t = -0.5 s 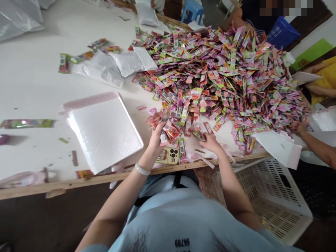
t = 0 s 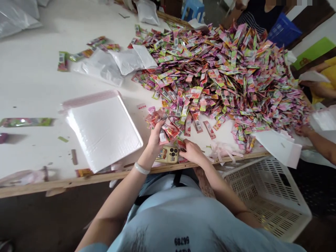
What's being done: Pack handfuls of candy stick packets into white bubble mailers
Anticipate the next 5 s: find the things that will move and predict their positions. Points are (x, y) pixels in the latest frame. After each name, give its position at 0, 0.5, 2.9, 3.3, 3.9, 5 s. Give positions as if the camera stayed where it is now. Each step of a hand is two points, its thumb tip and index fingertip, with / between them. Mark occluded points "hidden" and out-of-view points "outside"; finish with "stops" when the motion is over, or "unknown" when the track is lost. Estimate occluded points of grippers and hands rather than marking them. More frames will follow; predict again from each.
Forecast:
first bunch of colorful candy stick packets: (163, 125) (164, 127) (195, 142) (191, 123) (183, 137) (174, 162)
white bubble mailer: (104, 131) (104, 131) (174, 165) (175, 163) (173, 165) (164, 166)
left hand: (165, 121)/(166, 121) (169, 122)/(167, 121) (172, 133)/(171, 119) (177, 125)/(182, 130) (155, 138)/(167, 126) (151, 159)/(160, 135)
right hand: (180, 151)/(182, 148) (208, 130)/(212, 125) (179, 158)/(178, 130) (180, 135)/(183, 125) (192, 159)/(193, 138) (167, 201)/(176, 168)

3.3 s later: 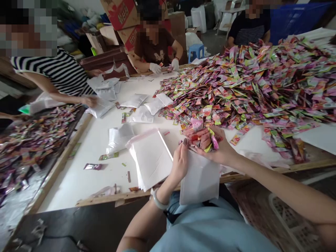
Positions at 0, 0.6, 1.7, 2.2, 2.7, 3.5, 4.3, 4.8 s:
first bunch of colorful candy stick packets: (202, 137) (193, 149) (191, 171) hidden hidden hidden hidden hidden
white bubble mailer: (200, 176) (198, 178) (190, 179) (194, 189) (195, 175) (195, 177) (156, 155) hidden
left hand: (187, 140)/(195, 143) (172, 152)/(182, 143) (172, 167)/(177, 150) (189, 174)/(191, 178) (177, 164)/(178, 173) (175, 163)/(180, 168) (149, 151)/(151, 157) (192, 145)/(193, 137)
right hand: (194, 149)/(196, 140) (203, 165)/(203, 148) (190, 205)/(195, 177) (180, 172)/(189, 168) unknown

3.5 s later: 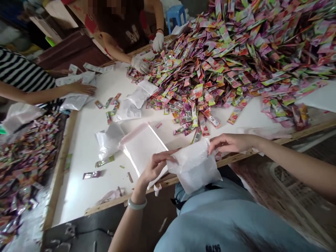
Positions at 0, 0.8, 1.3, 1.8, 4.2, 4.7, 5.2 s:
white bubble mailer: (195, 167) (153, 150) hidden hidden hidden hidden hidden
second bunch of colorful candy stick packets: hidden hidden hidden (181, 130) (193, 174) (190, 149) (187, 148)
left hand: (170, 160)/(177, 163) (140, 152)/(145, 157) (187, 135)/(187, 125) (177, 137)/(180, 132) (203, 170)/(203, 173) (198, 142)/(197, 146) (188, 143)/(188, 143)
right hand: (217, 153)/(212, 159) (200, 136)/(198, 130) (218, 127)/(216, 127) (219, 128)/(219, 119) (193, 133)/(187, 125) (205, 121)/(205, 118) (191, 129)/(195, 111)

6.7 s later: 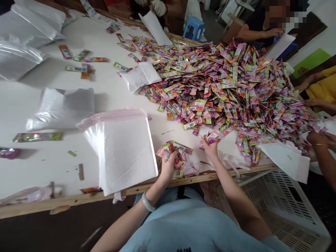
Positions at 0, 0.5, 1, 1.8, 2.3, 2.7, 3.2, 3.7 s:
second bunch of colorful candy stick packets: (174, 155) (179, 155) (183, 162) (181, 172) stops
left hand: (178, 150)/(175, 148) (191, 157)/(186, 155) (187, 158)/(185, 154) (187, 171)/(184, 165) stops
right hand: (204, 136)/(207, 139) (204, 147)/(210, 140) (192, 173)/(194, 149) (190, 122)/(196, 112) (205, 132)/(207, 118) (216, 133)/(211, 127) (229, 122)/(227, 122) (215, 128)/(221, 128)

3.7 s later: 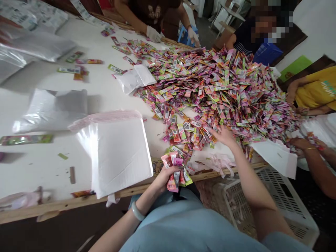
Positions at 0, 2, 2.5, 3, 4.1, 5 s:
second bunch of colorful candy stick packets: (176, 171) (176, 170) (177, 159) (178, 158) (174, 164) (172, 164)
left hand: (182, 169)/(179, 163) (182, 167)/(179, 161) (185, 161)/(182, 159) (183, 159)/(181, 156) (181, 163)/(176, 158) (178, 161)/(174, 155)
right hand: (208, 128)/(214, 128) (213, 137)/(212, 137) (182, 161)/(178, 155) (190, 156)/(193, 143) (218, 136)/(223, 132) (210, 133)/(208, 127)

